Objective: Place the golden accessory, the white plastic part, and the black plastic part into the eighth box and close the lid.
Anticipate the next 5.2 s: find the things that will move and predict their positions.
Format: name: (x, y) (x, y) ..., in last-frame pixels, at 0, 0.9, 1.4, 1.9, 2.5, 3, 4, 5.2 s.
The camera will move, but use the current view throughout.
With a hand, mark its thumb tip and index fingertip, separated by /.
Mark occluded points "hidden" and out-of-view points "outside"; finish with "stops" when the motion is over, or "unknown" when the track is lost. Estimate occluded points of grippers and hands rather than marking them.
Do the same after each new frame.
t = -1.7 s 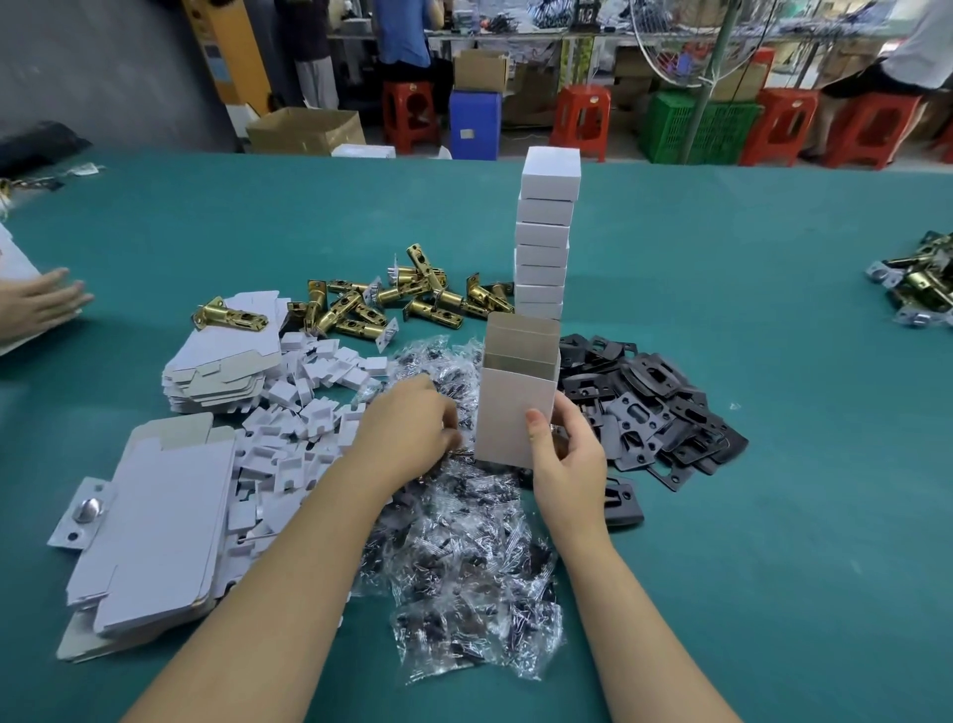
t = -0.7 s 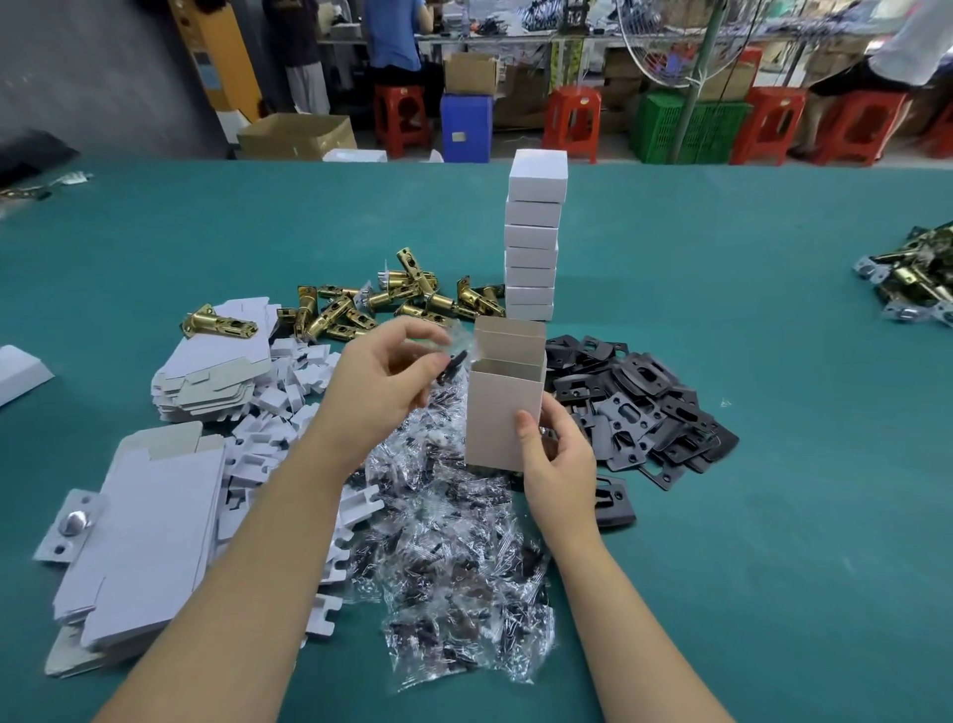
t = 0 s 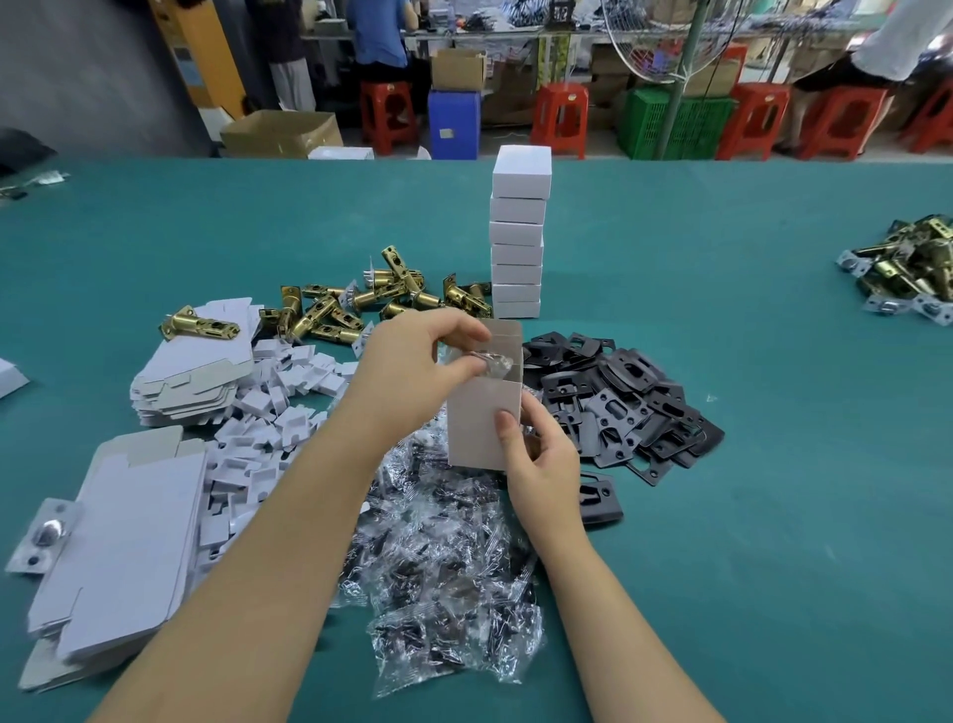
left hand: (482, 359)/(491, 340) (483, 350)/(488, 357) (476, 375)/(478, 375) (451, 359)/(466, 331) (473, 361)/(487, 369) (483, 384)/(495, 360) (472, 386)/(497, 366) (479, 418)/(505, 374)
right hand: (501, 406)/(506, 384) (495, 412)/(497, 389) (499, 425)/(512, 371) (506, 426)/(505, 380) (521, 426)/(529, 373) (517, 424)/(529, 371) (516, 423)/(519, 366) (526, 429)/(519, 379)

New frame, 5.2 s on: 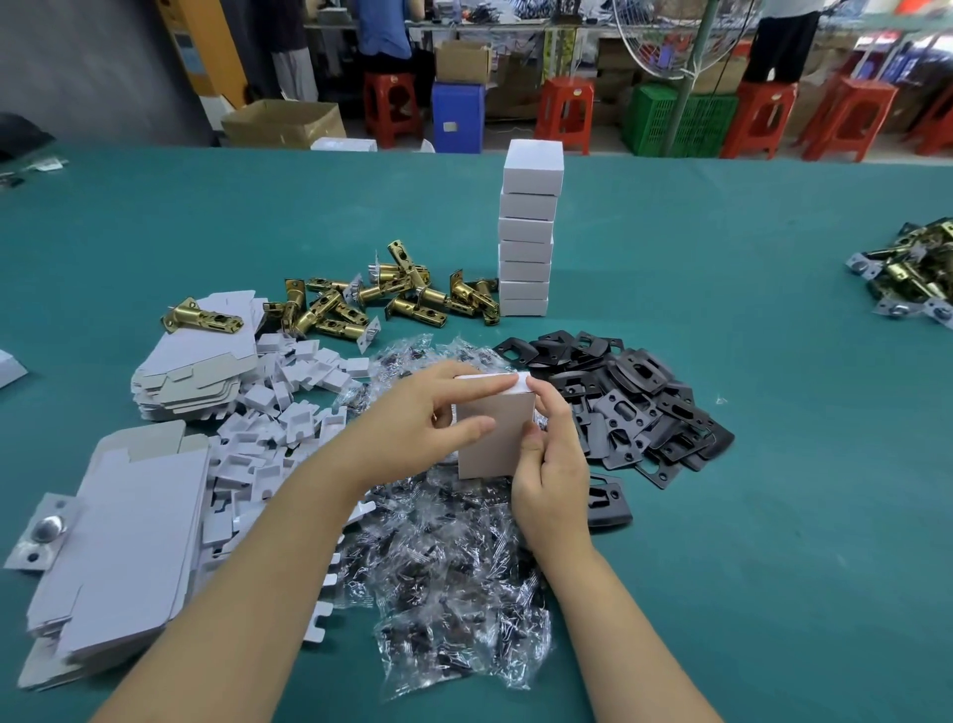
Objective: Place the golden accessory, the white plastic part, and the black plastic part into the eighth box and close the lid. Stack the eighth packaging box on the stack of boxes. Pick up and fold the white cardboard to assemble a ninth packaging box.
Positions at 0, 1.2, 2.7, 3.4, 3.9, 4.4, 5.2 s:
white cardboard box: (494, 425) (545, 370) (569, 289) stops
white folding cardboard box: (124, 534) (124, 534) (124, 534) (124, 534) (115, 520) (135, 522) (442, 435)
left hand: (489, 418)/(516, 374) (495, 411)/(540, 365) (489, 380)/(497, 364) (265, 424)/(254, 400) (192, 472)/(176, 453) (132, 468)/(172, 446) (410, 409)/(393, 336)
right hand: (535, 429)/(530, 378) (574, 369)/(550, 380) (560, 314)/(563, 296) (536, 474)/(536, 458) (541, 476)/(536, 466) (542, 473)/(534, 464) (539, 415)/(495, 411)

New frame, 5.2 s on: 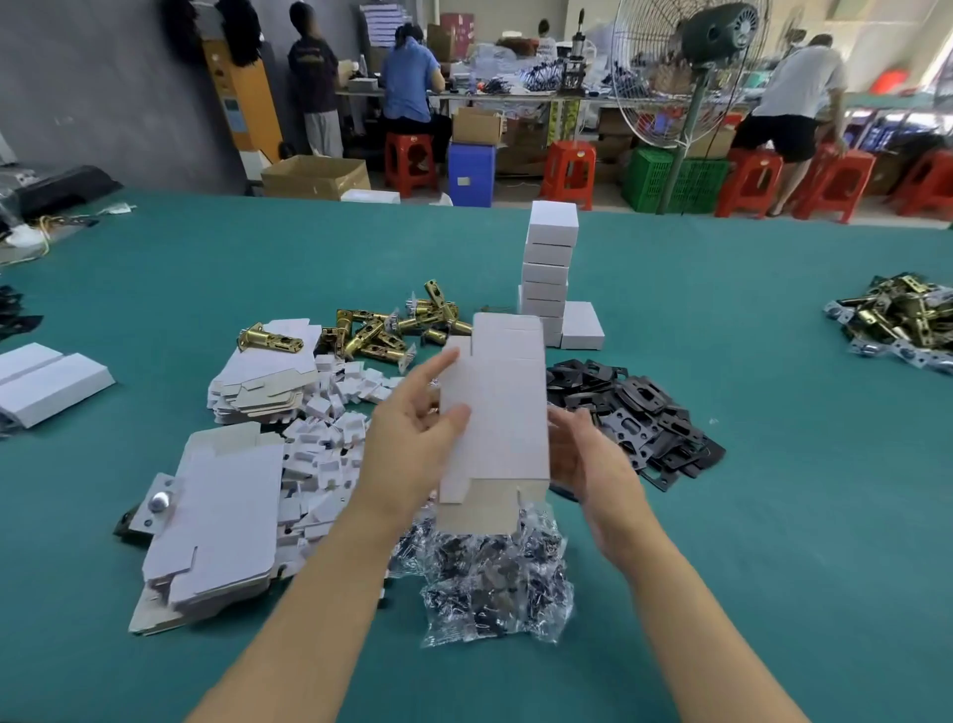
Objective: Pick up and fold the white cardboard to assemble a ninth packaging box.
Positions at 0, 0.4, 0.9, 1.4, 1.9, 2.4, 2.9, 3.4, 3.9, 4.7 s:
white folding cardboard box: (494, 422) (518, 391) (539, 440) (538, 439) (533, 447) (549, 447) (549, 446) (542, 461) (538, 468) (539, 491)
left hand: (466, 405)/(457, 348) (533, 410)/(532, 366) (522, 427)/(504, 356) (547, 408)/(516, 386) (560, 420)/(527, 419) (554, 427)/(543, 393) (523, 415)/(518, 377) (519, 430)/(501, 381) (518, 429)/(498, 366) (515, 435)/(505, 418)
right hand: (564, 415)/(527, 414) (527, 405)/(496, 400) (556, 428)/(524, 426) (572, 413)/(538, 405) (548, 419)/(512, 414) (555, 424)/(543, 401) (562, 419)/(550, 407) (561, 426)/(565, 374) (560, 435)/(555, 396) (558, 434)/(567, 399)

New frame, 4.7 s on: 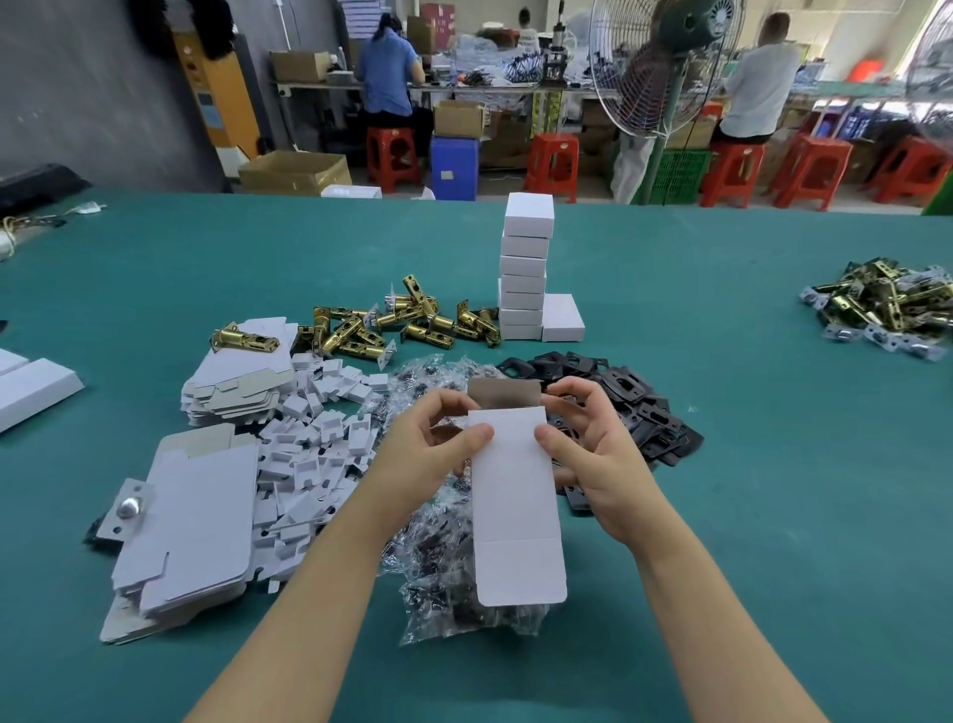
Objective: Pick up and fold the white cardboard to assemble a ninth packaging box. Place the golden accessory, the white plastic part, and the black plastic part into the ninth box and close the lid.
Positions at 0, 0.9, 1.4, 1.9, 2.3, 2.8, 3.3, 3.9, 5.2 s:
white folding cardboard box: (514, 484) (522, 478) (530, 482) (531, 486) (542, 493) (549, 472) (507, 420) (547, 447) (548, 448)
golden door latch: (362, 350) (362, 350) (362, 350) (362, 350) (362, 350) (362, 350) (362, 350) (362, 350) (442, 413)
left hand: (490, 429)/(480, 412) (484, 404)/(511, 391) (477, 396)/(506, 386) (478, 397)/(514, 384) (517, 443)/(525, 384) (487, 467)/(518, 421) (483, 461)/(495, 434) (459, 443)/(467, 427) (446, 450)/(433, 454)
right hand: (533, 427)/(542, 391) (528, 424)/(526, 390) (543, 439)/(524, 408) (541, 441)/(522, 412) (546, 446)/(527, 417) (564, 430)/(539, 428) (540, 456)/(538, 421) (549, 465)/(557, 428) (549, 466)/(556, 435)

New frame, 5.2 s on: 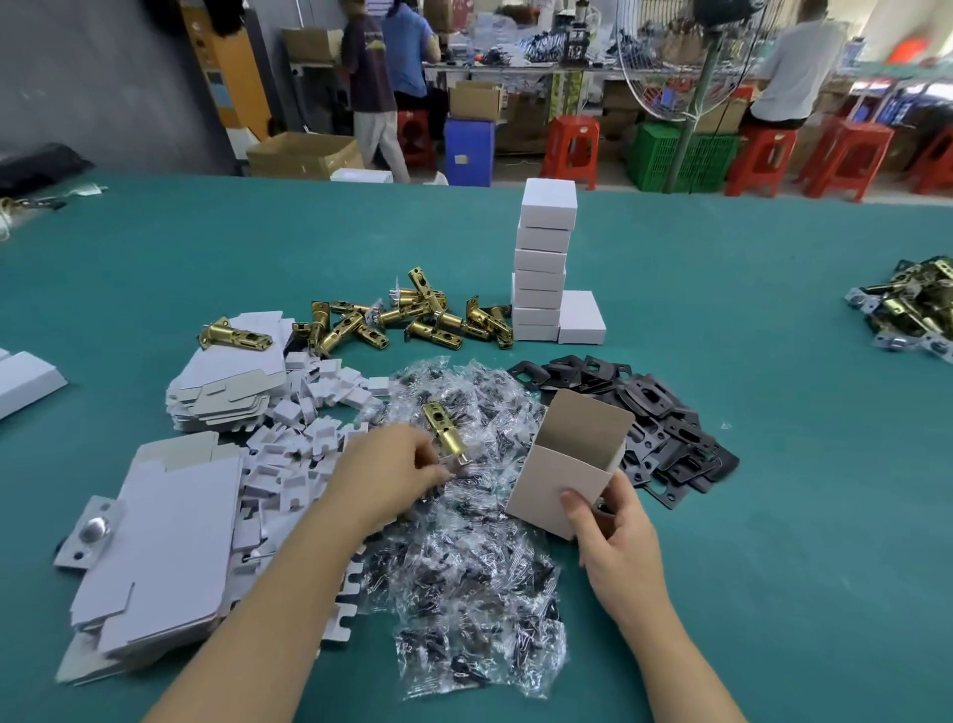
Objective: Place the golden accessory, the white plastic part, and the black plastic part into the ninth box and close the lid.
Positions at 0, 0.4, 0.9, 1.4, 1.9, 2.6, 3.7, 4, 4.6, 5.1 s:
golden door latch: (444, 432) (448, 437) (463, 456) (525, 391) (586, 437) hidden hidden hidden hidden hidden
left hand: (448, 468)/(434, 473) (443, 401)/(425, 401) (459, 414)/(462, 412) (478, 356)/(501, 342) (544, 385)/(561, 375) (563, 420)/(573, 419) (332, 431)/(336, 412) (342, 416)/(342, 419) (332, 421)/(339, 427) (476, 396)/(499, 380)
right hand: (565, 495)/(574, 459) (563, 492)/(568, 454) (560, 492)/(570, 450) (568, 488)/(576, 447) (570, 491)/(571, 450) (581, 492)/(596, 442) (572, 498)/(588, 457) stops

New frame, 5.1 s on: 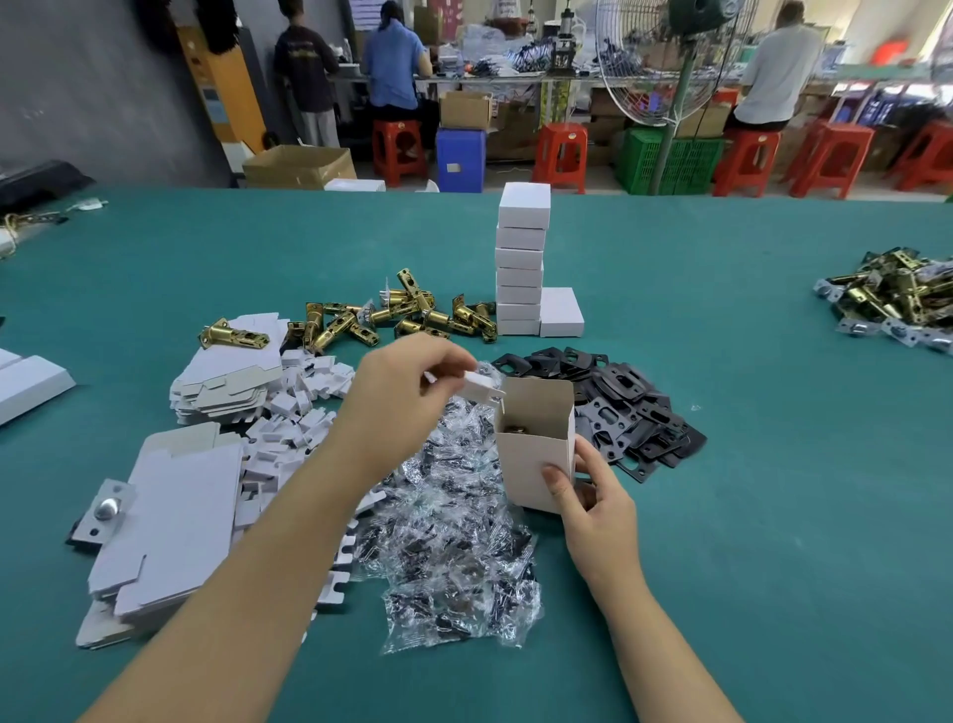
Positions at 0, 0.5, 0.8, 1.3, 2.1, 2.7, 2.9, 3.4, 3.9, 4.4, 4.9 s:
white folding cardboard box: (536, 453) (536, 464) (539, 466) (589, 432) (612, 427) (583, 433) (558, 445) (539, 455) stops
white plastic part: (479, 388) (549, 423) hidden hidden hidden hidden hidden hidden hidden hidden hidden
black strike plate: hidden hidden hidden (537, 475) (545, 490) (492, 434) (470, 456) (466, 477) (462, 476) (509, 399) (548, 434)
left hand: (453, 376)/(474, 361) (534, 410)/(576, 386) (543, 415)/(590, 363) (513, 356)/(508, 375) (543, 481)/(538, 472) (482, 439)/(497, 416) (450, 450)/(471, 429) (447, 489)/(472, 465) (438, 484)/(465, 464) (473, 394)/(489, 377) (529, 415)/(542, 416)
right hand: (544, 470)/(560, 433) (542, 461)/(557, 428) (543, 463)/(557, 430) (600, 447)/(611, 429) (624, 448)/(642, 426) (598, 454)/(618, 419) (572, 462)/(588, 424) (556, 464)/(566, 433) stops

